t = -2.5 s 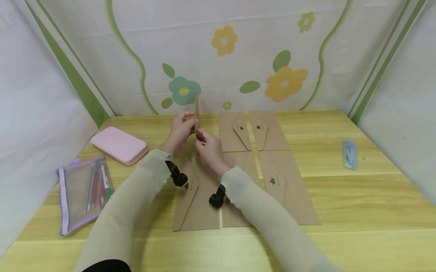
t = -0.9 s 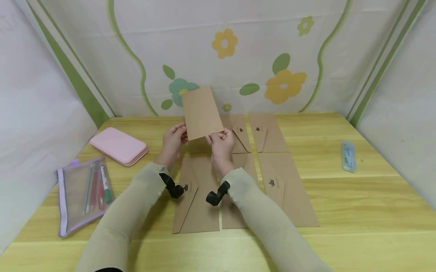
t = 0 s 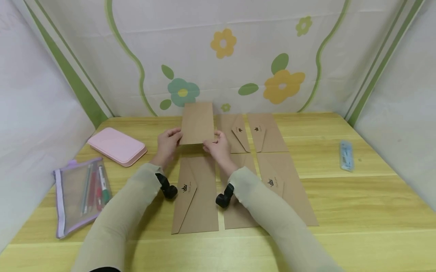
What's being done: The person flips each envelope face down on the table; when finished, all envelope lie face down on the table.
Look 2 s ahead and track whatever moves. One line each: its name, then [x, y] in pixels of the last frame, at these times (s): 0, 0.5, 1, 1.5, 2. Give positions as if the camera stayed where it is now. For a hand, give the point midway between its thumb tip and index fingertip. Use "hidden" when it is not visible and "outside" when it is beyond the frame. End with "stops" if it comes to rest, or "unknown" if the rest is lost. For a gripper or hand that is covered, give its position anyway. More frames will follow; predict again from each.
brown kraft envelope: [198, 123] [198, 131] stops
left hand: [181, 131] [182, 139] [182, 141] [181, 140] [193, 135]
right hand: [208, 137] [209, 144] [209, 147] [211, 146] [224, 137]

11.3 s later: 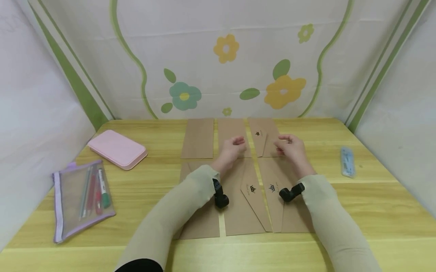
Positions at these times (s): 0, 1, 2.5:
brown kraft envelope: [267, 137] [268, 138] [257, 131]
left hand: [246, 142] [260, 148] [252, 133]
right hand: [278, 140] [289, 144] [270, 144]

